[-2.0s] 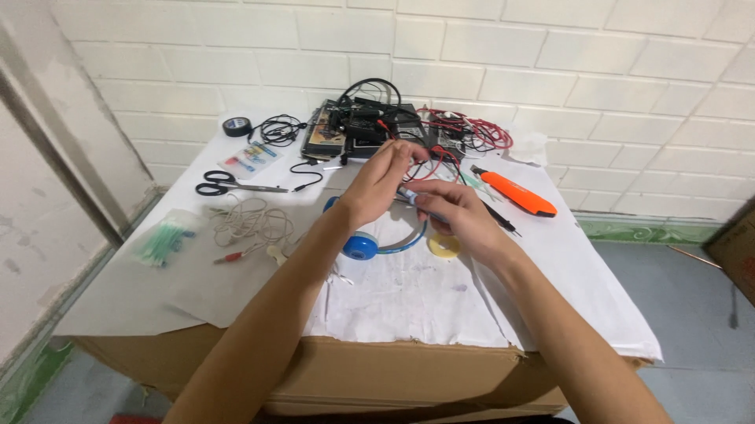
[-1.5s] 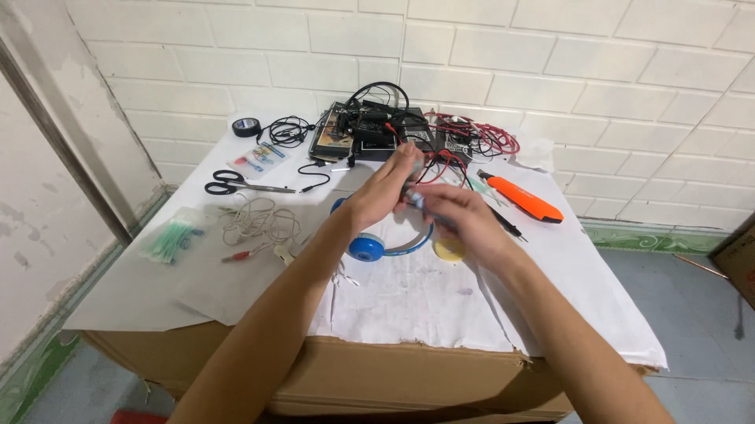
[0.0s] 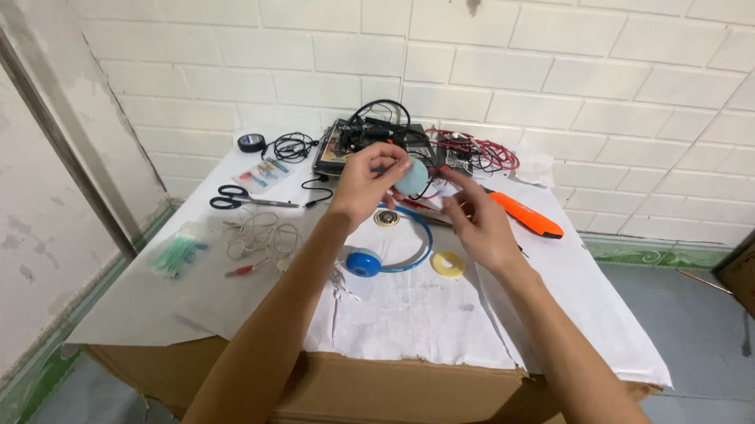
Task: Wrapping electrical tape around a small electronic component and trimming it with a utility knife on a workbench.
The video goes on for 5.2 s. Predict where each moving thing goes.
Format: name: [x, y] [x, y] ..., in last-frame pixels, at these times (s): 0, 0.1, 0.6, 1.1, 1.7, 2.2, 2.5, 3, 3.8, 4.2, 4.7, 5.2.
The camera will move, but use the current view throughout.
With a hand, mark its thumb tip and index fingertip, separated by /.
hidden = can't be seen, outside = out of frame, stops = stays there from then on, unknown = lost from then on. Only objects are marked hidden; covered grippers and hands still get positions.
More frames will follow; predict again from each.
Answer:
light blue ear pad cover: [410, 178] [411, 168] [516, 242] [530, 260] stops
yellow foam ring: [447, 264] [447, 264] [447, 264] [459, 241] [434, 169] [436, 179] [430, 170] [423, 163] [434, 180] [437, 176] [424, 173] [428, 173]
small brush with pale blue handle: [462, 203] [474, 181] [542, 234] [521, 217] [458, 186] [453, 197] [442, 198] [472, 200] [463, 205] [457, 208] [467, 197] [447, 203]
left hand: [409, 163]/[408, 158] [412, 172]/[409, 156] [452, 279]/[453, 235] [452, 244]/[457, 225] [425, 172]/[424, 163] [433, 182]/[430, 173] [419, 171]/[418, 166] [412, 166]/[412, 160] [427, 179]/[436, 162] [437, 178]/[441, 163] [417, 164]/[426, 165] [420, 166]/[428, 167]
right hand: [447, 200]/[442, 175] [473, 184]/[462, 183] [534, 248]/[538, 233] [521, 227]/[518, 192] [456, 189]/[455, 161] [449, 197]/[443, 175] [440, 204]/[434, 183] [465, 200]/[460, 176] [455, 203]/[448, 181] [450, 206]/[443, 187] [462, 200]/[456, 176] [446, 210]/[436, 189]

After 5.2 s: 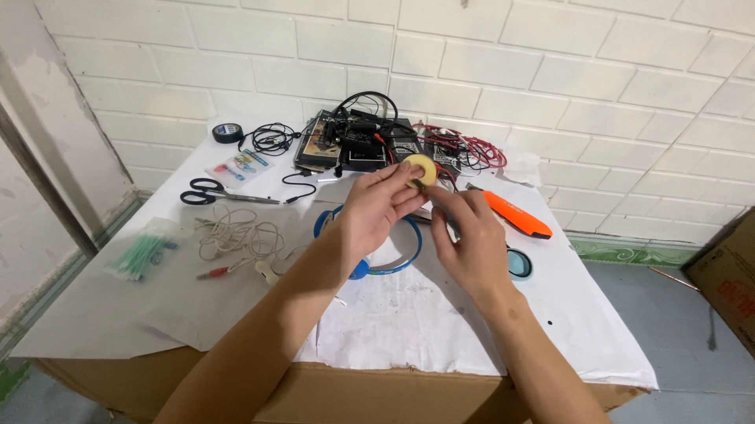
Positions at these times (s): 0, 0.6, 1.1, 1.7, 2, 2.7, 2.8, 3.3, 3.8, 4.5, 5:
yellow foam ring: [419, 171] [429, 175] [423, 182] [434, 199] [435, 194] [424, 183] [419, 185] [414, 185] [435, 181] [414, 165] [430, 177]
small brush with pale blue handle: [439, 204] [455, 206] [467, 199] [466, 211] [466, 209] [443, 213] [440, 219] [453, 225] [454, 208] [463, 208] [452, 209]
left hand: [410, 163]/[418, 164] [435, 182]/[434, 169] [426, 190]/[427, 176] [434, 210]/[438, 196] [437, 204]/[442, 188] [421, 172]/[430, 175] [419, 173]/[425, 177] [411, 170]/[418, 178] [407, 156]/[443, 166] [406, 158]/[418, 146] [414, 164]/[436, 160]
right hand: [437, 211]/[427, 188] [449, 206]/[443, 184] [465, 201]/[457, 179] [461, 210]/[453, 187] [462, 212]/[456, 191] [440, 216]/[428, 196] [432, 223]/[421, 205] [442, 219]/[432, 195] [447, 210]/[439, 184] [454, 209]/[450, 181] [445, 212]/[437, 188]

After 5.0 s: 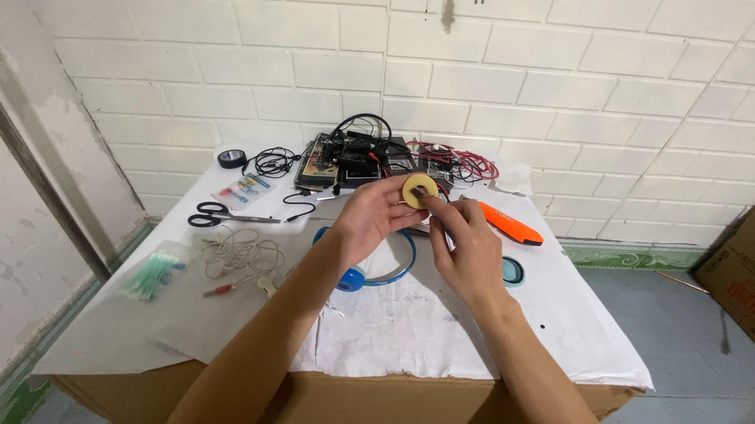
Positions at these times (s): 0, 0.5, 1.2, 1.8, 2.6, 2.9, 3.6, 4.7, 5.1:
light blue ear pad cover: [511, 271] [511, 271] [511, 271] [516, 266] [517, 251] [513, 253] [514, 260] [518, 260] [522, 267]
yellow foam ring: [419, 191] [422, 203] [514, 269] [520, 264] [514, 252] [512, 254] [512, 253] [511, 259] [513, 265]
small brush with pale blue handle: [440, 219] [510, 188] [539, 253] [551, 250] [539, 251] [545, 252] [552, 248] [546, 249] [546, 252]
left hand: [402, 179]/[424, 174] [414, 189]/[417, 188] [497, 241]/[492, 241] [514, 256]/[505, 247] [504, 254]/[512, 230] [511, 261]/[512, 237] [512, 255]/[511, 240] [508, 259]/[510, 242] [516, 261]/[520, 244]
right hand: [434, 223]/[425, 201] [515, 198]/[548, 162] [517, 259]/[524, 257] [527, 253]/[530, 254] [517, 260]/[522, 246] [519, 261]/[525, 249] [527, 264]/[531, 247] [522, 255]/[523, 251] [513, 264]/[520, 259]

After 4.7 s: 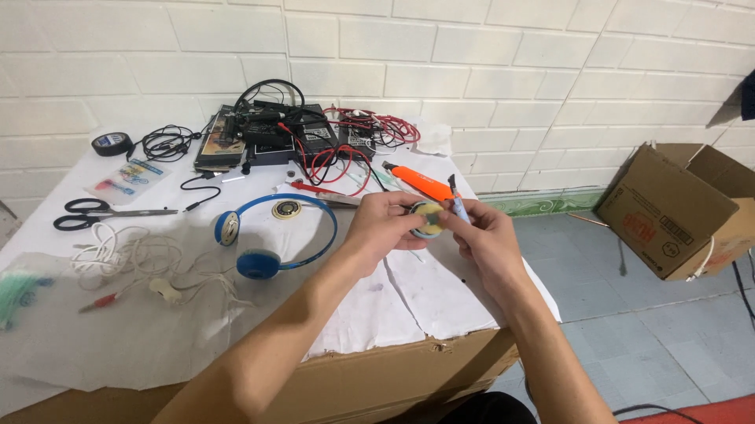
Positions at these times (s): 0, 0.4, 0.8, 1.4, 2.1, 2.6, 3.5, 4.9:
light blue ear pad cover: [426, 220] [428, 226] [429, 227] [430, 222] [427, 217] [428, 219] [426, 213] [433, 203]
yellow foam ring: [428, 219] [430, 225] [432, 227] [431, 220] [429, 216] [429, 220] [428, 213] [434, 204]
small brush with pale blue handle: [459, 205] [458, 208] [453, 206] [461, 205] [472, 201] [475, 201] stops
left hand: [424, 220]/[426, 203] [430, 221]/[435, 203] [433, 220]/[433, 203] [439, 221]/[430, 207] [430, 212]/[426, 198] [443, 219]/[434, 204] [442, 220]/[436, 196] [444, 214]/[438, 192]
right hand: [436, 214]/[440, 210] [429, 224]/[436, 218] [437, 222]/[438, 222] [438, 217]/[440, 209] [448, 217]/[457, 191] [445, 218]/[462, 180] [445, 217]/[452, 195] [447, 212]/[455, 202]

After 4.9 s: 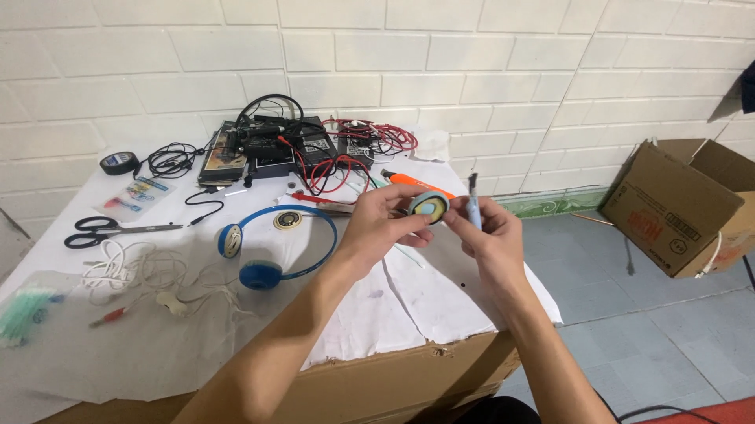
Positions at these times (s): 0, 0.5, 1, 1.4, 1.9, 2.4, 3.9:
light blue ear pad cover: [428, 208] [435, 221] [426, 223] [425, 222] [463, 209] [435, 216] [380, 203]
yellow foam ring: [429, 210] [436, 223] [426, 223] [425, 222] [463, 209] [435, 216] [380, 203]
small brush with pale blue handle: [473, 206] [463, 209] [465, 208] [463, 209] [508, 205] [469, 208] [398, 177]
left hand: [438, 219]/[433, 197] [429, 231]/[432, 206] [427, 211]/[425, 207] [426, 206]/[423, 204] [396, 174]/[380, 193] [418, 213]/[418, 199] [299, 228]/[295, 224]
right hand: [443, 217]/[451, 206] [440, 228]/[449, 211] [441, 217]/[445, 212] [433, 223]/[438, 217] [481, 203]/[485, 203] [443, 214]/[449, 211] [390, 185]/[403, 181]

